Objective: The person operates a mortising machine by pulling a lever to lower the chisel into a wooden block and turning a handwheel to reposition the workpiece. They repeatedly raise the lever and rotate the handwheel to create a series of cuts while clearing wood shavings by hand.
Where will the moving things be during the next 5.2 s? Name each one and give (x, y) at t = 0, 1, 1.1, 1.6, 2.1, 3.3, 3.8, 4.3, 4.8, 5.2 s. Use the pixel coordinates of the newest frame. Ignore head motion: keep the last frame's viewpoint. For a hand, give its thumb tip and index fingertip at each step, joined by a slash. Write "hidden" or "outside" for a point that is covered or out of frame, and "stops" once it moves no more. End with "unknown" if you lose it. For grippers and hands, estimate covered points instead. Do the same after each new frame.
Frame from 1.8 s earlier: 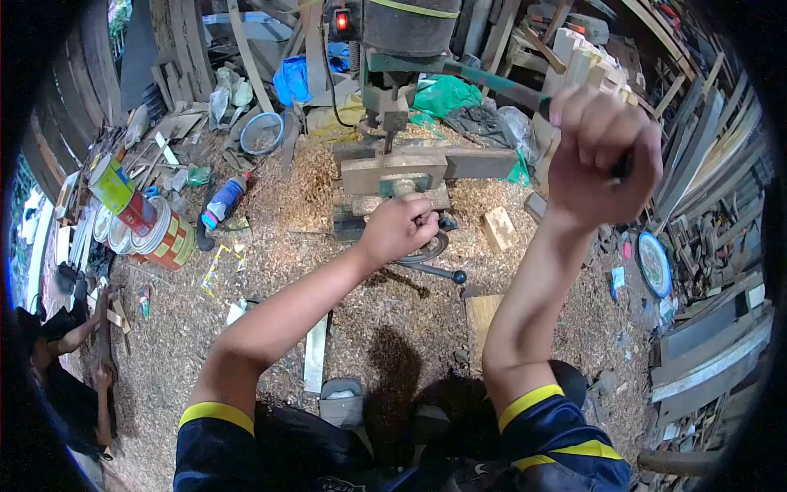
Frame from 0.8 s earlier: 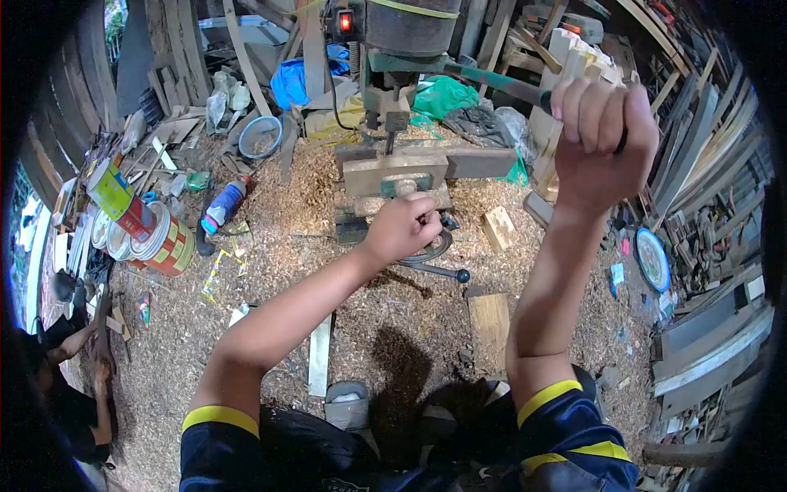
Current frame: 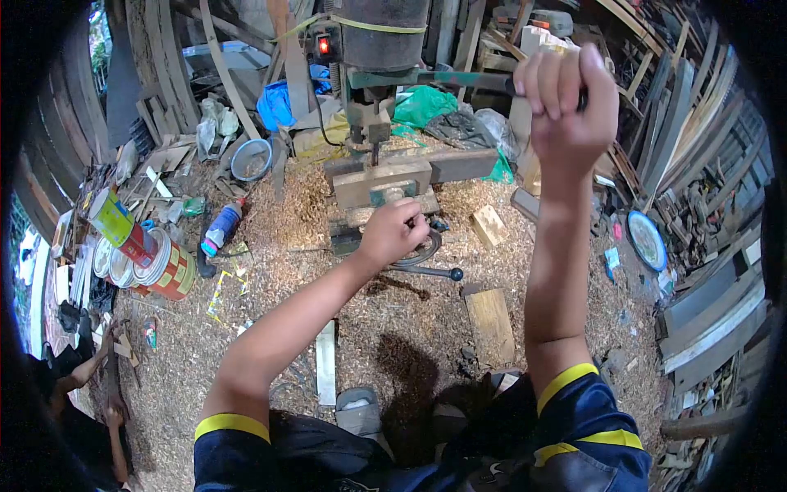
long green feed lever with black grip: (494, 82) (440, 25) (440, 25) (440, 25) (440, 25) outside (482, 18) (490, 65) (487, 103) (489, 35)
right hand: (598, 61)/(562, 95) (444, 259)/(451, 259) (443, 267)/(450, 266) (437, 273)/(447, 273) (438, 275)/(450, 277) unknown

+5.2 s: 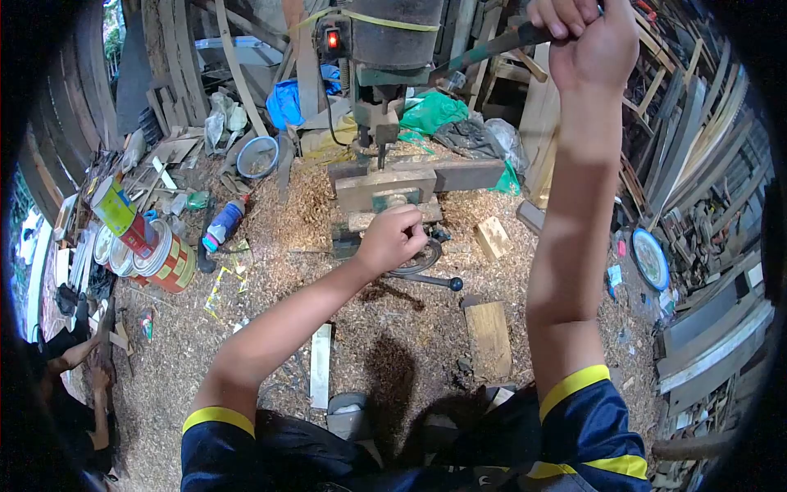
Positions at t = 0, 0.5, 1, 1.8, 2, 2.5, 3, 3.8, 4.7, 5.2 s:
long green feed lever with black grip: (504, 43) (501, 93) (490, 121) (502, 89) (503, 18) (476, 10) (476, 10) (476, 10) (476, 10) (469, 28)
right hand: outside/(599, 13) (609, 69)/(593, 129) (607, 154)/(572, 203) (616, 54)/(593, 114) outside (507, 85)/(490, 86) (437, 283)/(448, 278) (436, 285)/(449, 283) (525, 29)/(517, 24) outside

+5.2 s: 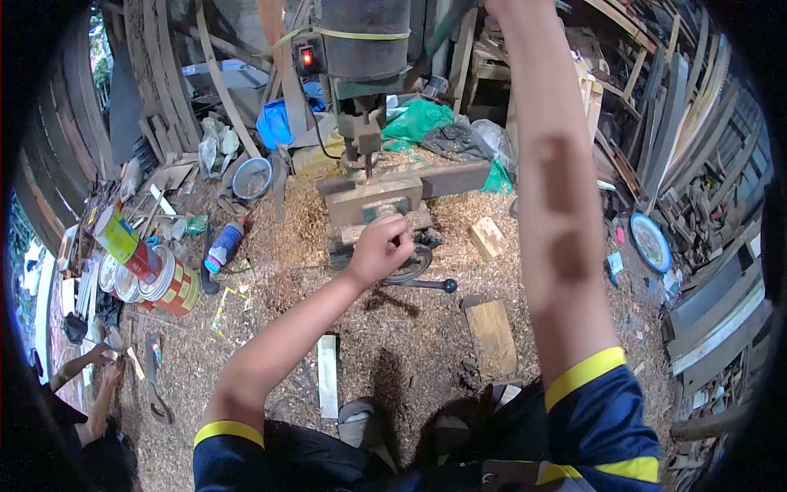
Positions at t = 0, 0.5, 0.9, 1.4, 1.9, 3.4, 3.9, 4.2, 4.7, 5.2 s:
long green feed lever with black grip: (440, 34) (449, 36) (474, 94) (474, 118) (475, 79) (432, 33) stops
right hand: outside outside (564, 68)/(542, 106) (574, 119)/(536, 144) (564, 55)/(540, 94) outside (435, 275)/(439, 270) (427, 288)/(435, 277) (428, 290)/(436, 279) (449, 235)/(454, 238)

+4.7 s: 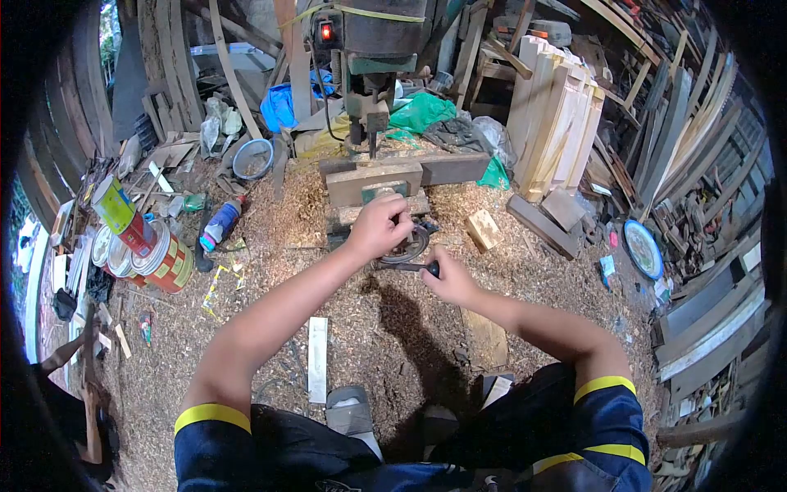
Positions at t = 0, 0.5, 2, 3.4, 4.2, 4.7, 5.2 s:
long green feed lever with black grip: (444, 25) (444, 25) (463, 12) (458, 78) (427, 18) stops
right hand: (425, 273)/(433, 263) (449, 217)/(453, 222) outside (562, 88)/(537, 122) (475, 90)/(462, 94) (423, 271)/(430, 261) (422, 275)/(430, 263)

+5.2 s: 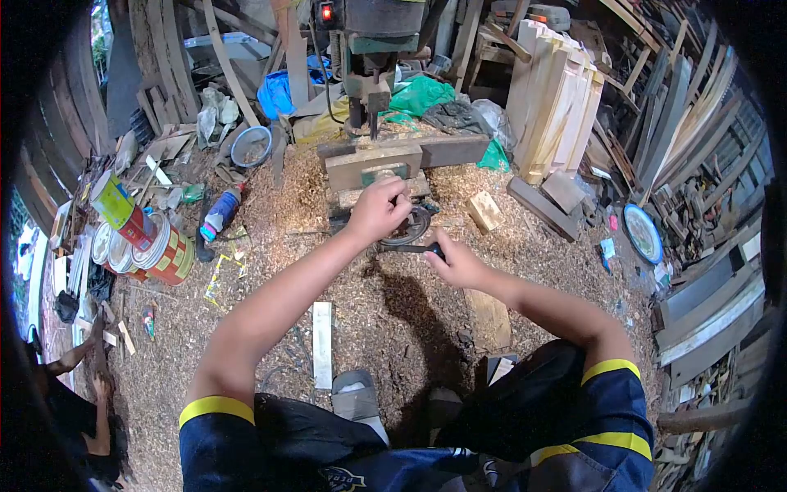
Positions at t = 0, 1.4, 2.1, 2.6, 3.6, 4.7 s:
long green feed lever with black grip: (435, 17) outside (483, 28) (473, 18) (480, 86) outside
right hand: (426, 256)/(434, 244) outside outside/(549, 13) outside (571, 175)/(531, 187) (441, 180)/(445, 176)

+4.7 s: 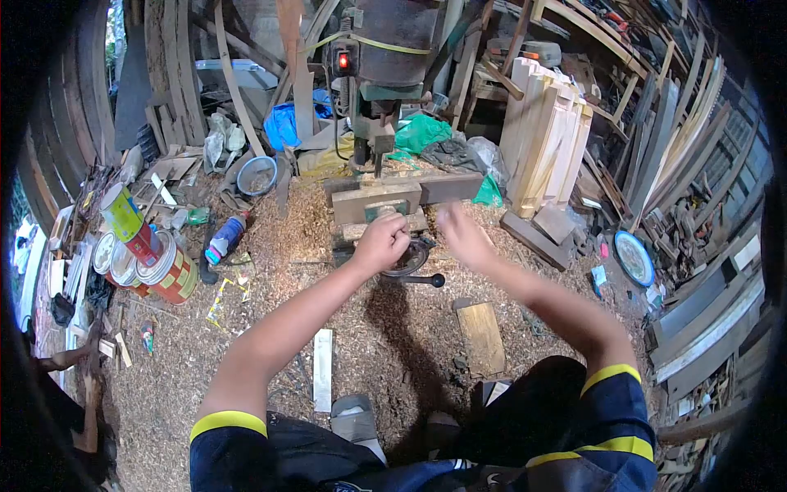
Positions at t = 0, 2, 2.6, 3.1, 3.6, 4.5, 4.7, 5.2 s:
long green feed lever with black grip: (453, 43) (457, 53) (467, 54) (463, 148) (468, 61) (470, 143) (482, 115) (485, 81)
right hand: (440, 216)/(443, 212) outside outside (537, 178)/(521, 179) outside/(524, 12) (527, 186)/(500, 181) (577, 81)/(513, 116) (483, 58)/(496, 65)

